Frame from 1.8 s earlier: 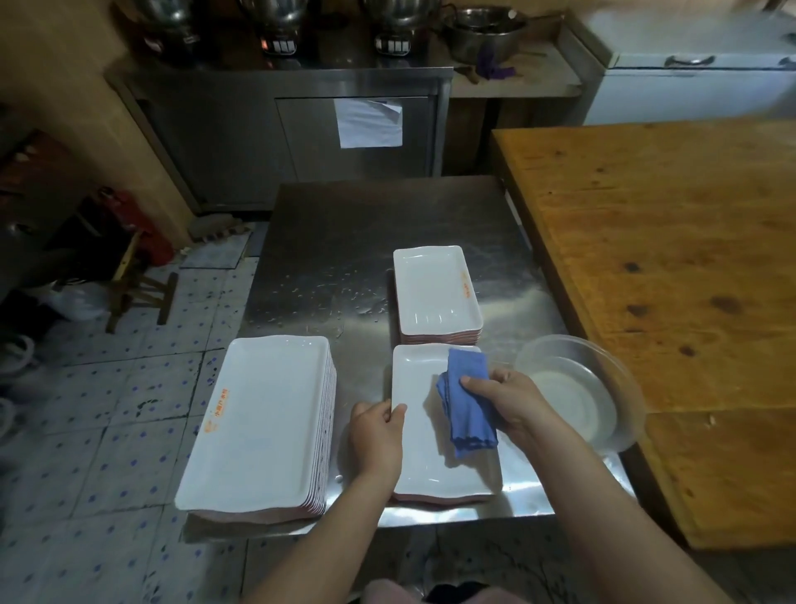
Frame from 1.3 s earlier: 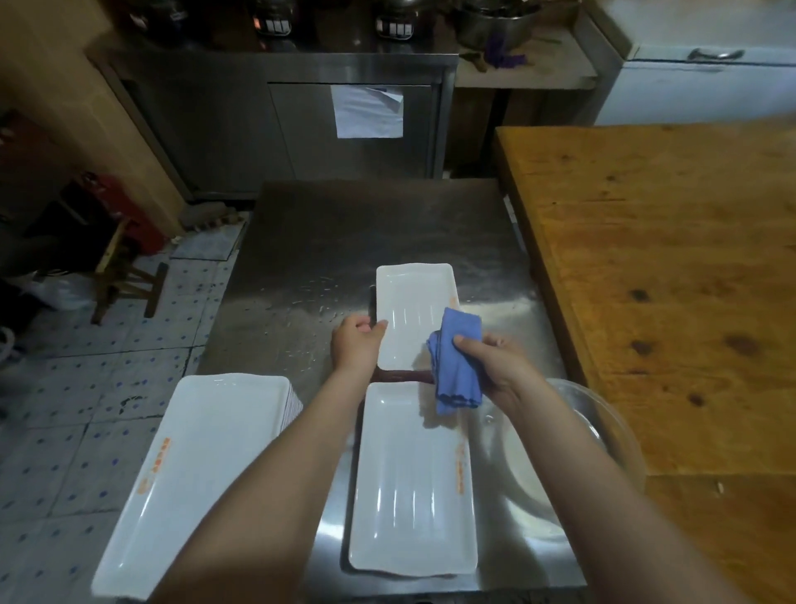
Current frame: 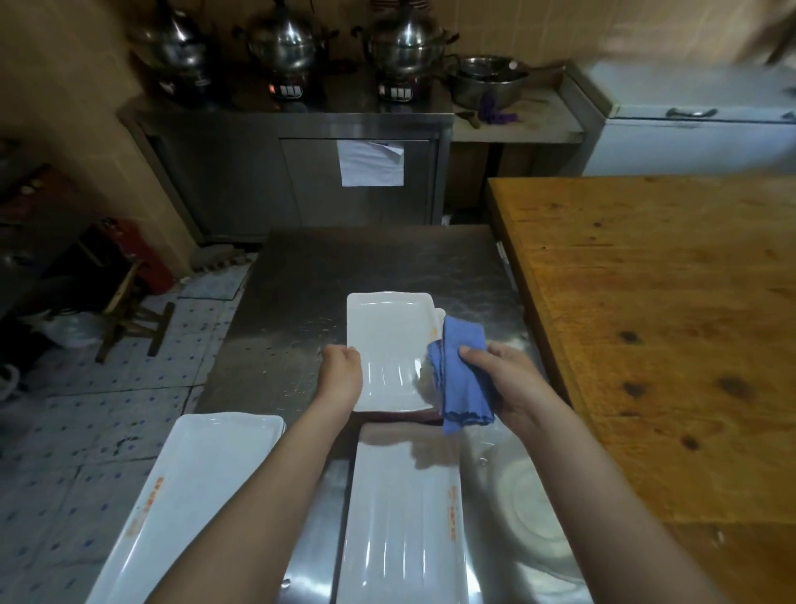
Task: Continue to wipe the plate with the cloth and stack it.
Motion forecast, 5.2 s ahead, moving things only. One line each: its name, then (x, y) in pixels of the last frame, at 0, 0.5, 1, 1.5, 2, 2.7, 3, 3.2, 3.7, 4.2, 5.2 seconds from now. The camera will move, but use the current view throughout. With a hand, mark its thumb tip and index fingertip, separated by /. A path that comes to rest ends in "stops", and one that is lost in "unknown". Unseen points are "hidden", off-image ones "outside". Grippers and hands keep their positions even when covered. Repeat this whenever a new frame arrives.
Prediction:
blue cloth: (461, 374) (422, 372) (409, 354) (453, 356) (383, 351) (446, 327) (383, 382) (386, 407) (410, 312) (416, 379) (350, 414)
white rectangular plate: (393, 351) (402, 368) (429, 396) (441, 411) (463, 423) (451, 416) (427, 386) (416, 384) (457, 409) (428, 410) (363, 432)
left hand: (347, 351)/(353, 363) (370, 358)/(382, 358) (382, 368)/(406, 370) (385, 372)/(417, 398) (381, 376)/(421, 381) (386, 383)/(422, 400) (352, 364)/(389, 375) (336, 357)/(377, 381) (379, 382)/(413, 382) (351, 380)/(391, 396) (277, 402)/(320, 423)
right hand: (455, 349)/(453, 351) (429, 357)/(436, 324) (405, 381)/(409, 322) (449, 375)/(450, 321) (387, 383)/(377, 320) (438, 349)/(444, 300) (373, 420)/(370, 355) (393, 426)/(390, 362) (399, 347)/(401, 291) (408, 406)/(413, 345) (339, 451)/(344, 390)

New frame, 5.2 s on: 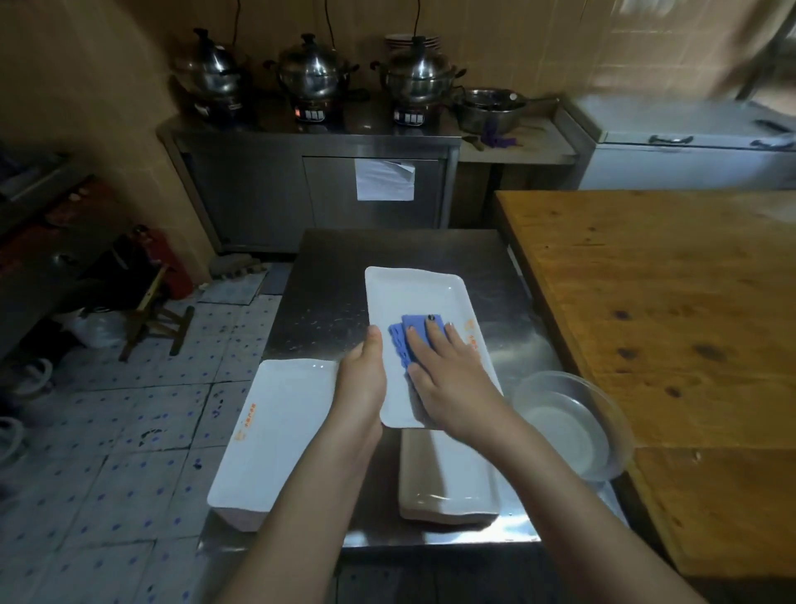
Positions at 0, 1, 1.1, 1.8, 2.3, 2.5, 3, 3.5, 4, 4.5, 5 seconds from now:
blue cloth: (415, 339) (462, 403) (475, 410) (474, 437) (475, 428) (479, 396) (474, 347) (486, 338) (526, 334) (628, 381) (609, 361)
white rectangular plate: (428, 347) (445, 407) (444, 422) (445, 442) (447, 461) stops
white rectangular plate: hidden (440, 327) (440, 327) (440, 327) (440, 327) (440, 327) (440, 327) (434, 315) (465, 292) (575, 309) (551, 317)
left hand: (369, 323)/(399, 338) (396, 380)/(417, 390) (395, 393)/(408, 403) (404, 421)/(396, 434) (411, 401)/(388, 407) (415, 366)/(403, 375) (416, 336)/(406, 341) (391, 319)/(390, 328) (424, 291)/(424, 298) (532, 301)/(528, 304) (516, 307)/(518, 318)
right hand: (411, 362)/(409, 324) (467, 380)/(465, 371) (477, 382)/(472, 370) (465, 414)/(469, 417) (466, 404)/(469, 410) (469, 373)/(472, 376) (463, 330)/(469, 336) (478, 318)/(483, 323) (523, 308)/(525, 312) (630, 351)/(629, 357) (606, 335)/(600, 336)

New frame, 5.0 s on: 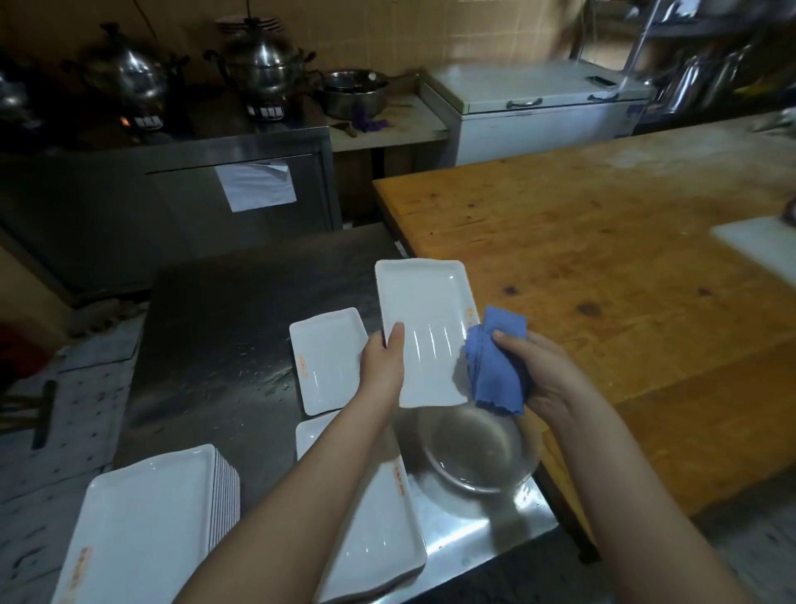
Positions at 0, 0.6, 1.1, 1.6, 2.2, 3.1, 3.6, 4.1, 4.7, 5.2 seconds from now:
blue cloth: (496, 361) (334, 392) (226, 406) (181, 370) (268, 397) (206, 460) (250, 428) (282, 442) (378, 511) (401, 499)
white rectangular plate: (428, 333) (305, 373) (255, 424) (254, 409) (229, 418) (224, 425) (246, 437) (290, 452) (351, 486) (353, 487)
left hand: (396, 323)/(402, 331) (271, 361)/(303, 366) (165, 409)/(217, 417) (153, 398)/(209, 396) (156, 405)/(201, 417) (129, 423)/(182, 429) (147, 426)/(195, 436) (190, 448)/(237, 452) (270, 486)/(310, 498) (293, 486)/(315, 517)
right hand: (488, 334)/(483, 335) (321, 369)/(335, 322) (198, 374)/(186, 332) (171, 376)/(155, 329) (262, 397)/(265, 346) (208, 463)/(194, 396) (239, 460)/(244, 392) (269, 467)/(265, 415) (361, 470)/(360, 467) (395, 464)/(385, 456)

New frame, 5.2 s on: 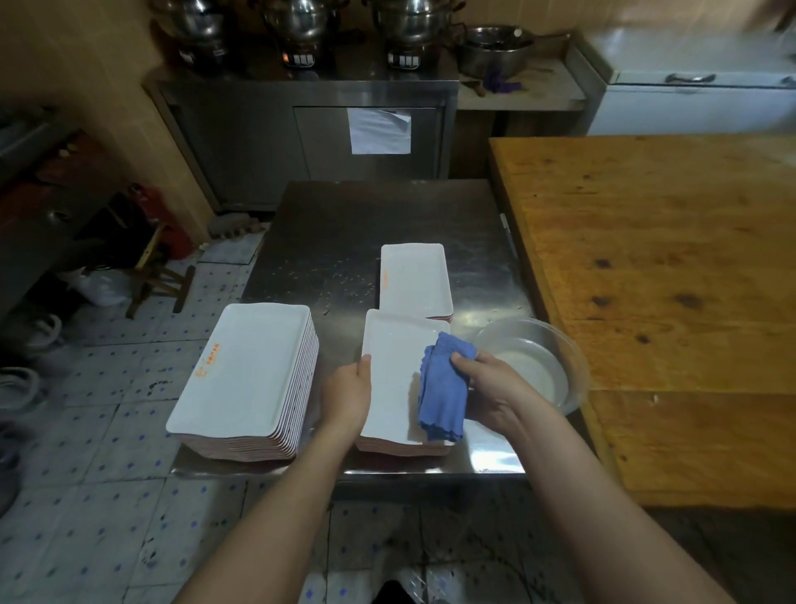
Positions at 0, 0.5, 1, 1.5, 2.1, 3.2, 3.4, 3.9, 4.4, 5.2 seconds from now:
blue cloth: (444, 387) (437, 381) (427, 303) (430, 284) (461, 270) (435, 298) (450, 269) (350, 252) (350, 256) (325, 229)
white rectangular plate: (405, 377) (413, 401) stops
white rectangular plate: (414, 280) (414, 280) (414, 280) (400, 266) (404, 240) (451, 287) (444, 277) (390, 249) (347, 247) (349, 239)
left hand: (362, 353)/(372, 384) (371, 363)/(354, 385) (373, 280)/(365, 292) (384, 276)/(376, 283) (376, 241)/(374, 254) (397, 264)/(425, 282) (388, 250)/(414, 273) (321, 224)/(363, 256) (299, 217)/(330, 246) (301, 212)/(328, 231)
right hand: (447, 357)/(439, 352) (439, 355)/(431, 352) (428, 283)/(425, 284) (434, 267)/(429, 268) (466, 248)/(461, 249) (435, 303)/(432, 259) (450, 257)/(454, 220) (349, 258)/(346, 214) (345, 263)/(342, 223) (316, 251)/(318, 206)

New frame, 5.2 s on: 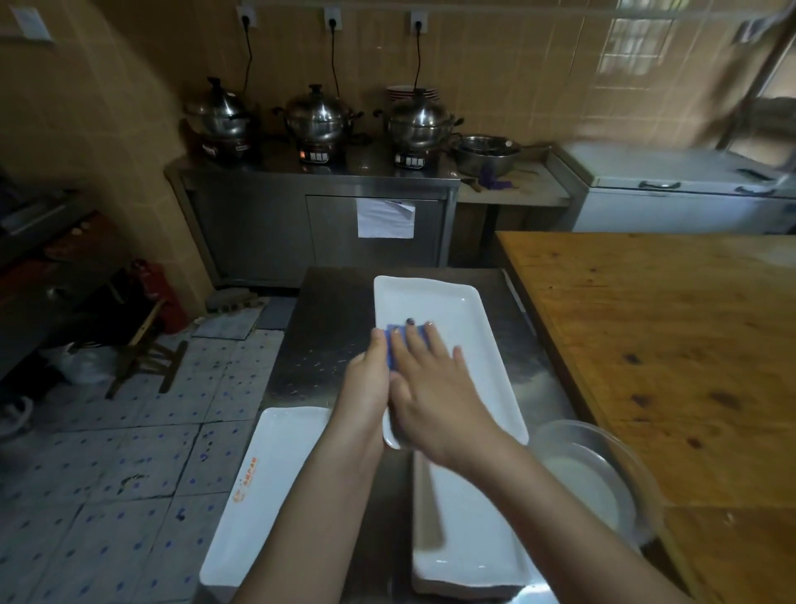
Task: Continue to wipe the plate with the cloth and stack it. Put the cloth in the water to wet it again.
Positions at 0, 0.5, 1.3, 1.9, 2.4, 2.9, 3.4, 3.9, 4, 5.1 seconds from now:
blue cloth: (402, 342) (452, 329) (437, 345) (448, 374) (447, 414) (476, 457) (492, 471) (499, 467) (513, 463) (618, 487)
white rectangular plate: (443, 361) (447, 371) (463, 379) (443, 394) (445, 408) (455, 468) (461, 493) stops
left hand: (376, 324)/(406, 344) (388, 329)/(416, 354) (395, 337)/(426, 362) (379, 346)/(408, 371) (384, 361)/(415, 385) (405, 427)/(430, 447) (415, 455)/(416, 476) (420, 459)/(401, 471) (421, 442)/(401, 458) (532, 368)/(540, 369)
right hand: (395, 366)/(393, 317) (446, 334)/(457, 294) (433, 360)/(437, 318) (454, 369)/(459, 330) (446, 396)/(447, 371) (472, 427)/(468, 424) (478, 434)/(473, 430) (493, 431)/(483, 426) (509, 429)/(497, 424) (596, 393)/(605, 424)

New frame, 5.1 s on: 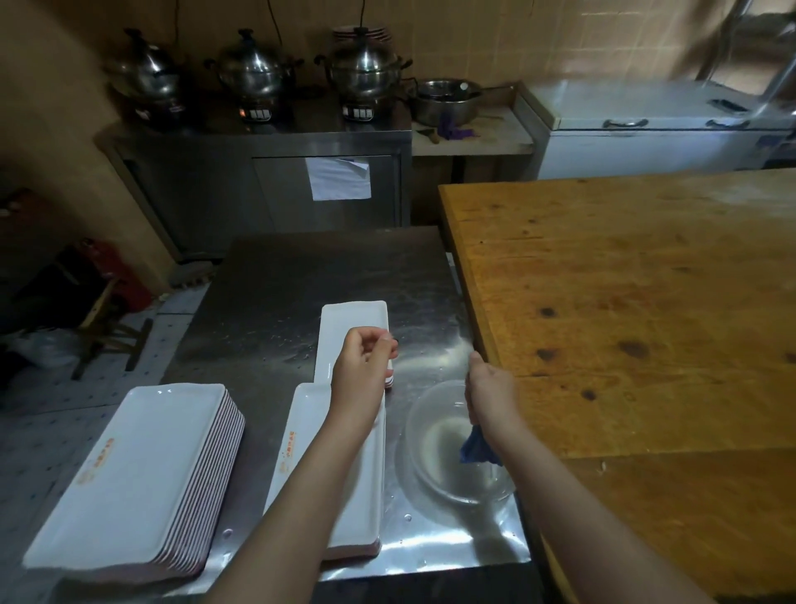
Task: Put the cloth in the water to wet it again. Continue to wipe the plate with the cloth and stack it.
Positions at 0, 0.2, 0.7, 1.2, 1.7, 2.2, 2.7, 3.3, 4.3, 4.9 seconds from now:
blue cloth: (479, 446) (478, 449) (463, 415) (467, 396) (475, 397) (470, 394) (469, 400) (472, 396) (472, 408) (483, 386)
left hand: (384, 333)/(387, 333) (382, 338)/(385, 339) (375, 349)/(378, 346) (374, 344)/(373, 341) (374, 351)/(372, 347) (376, 354)/(374, 349) (368, 358)/(370, 353) (368, 362)/(372, 357) (367, 366)/(366, 360) (344, 359)/(347, 353)
right hand: (470, 353)/(470, 384) (470, 357)/(468, 386) (459, 357)/(459, 369) (457, 381)/(451, 367) (467, 374)/(453, 384) (456, 358)/(457, 404) (459, 379)/(456, 414) (480, 342)/(455, 384) (460, 365)/(447, 388) (469, 365)/(460, 371)

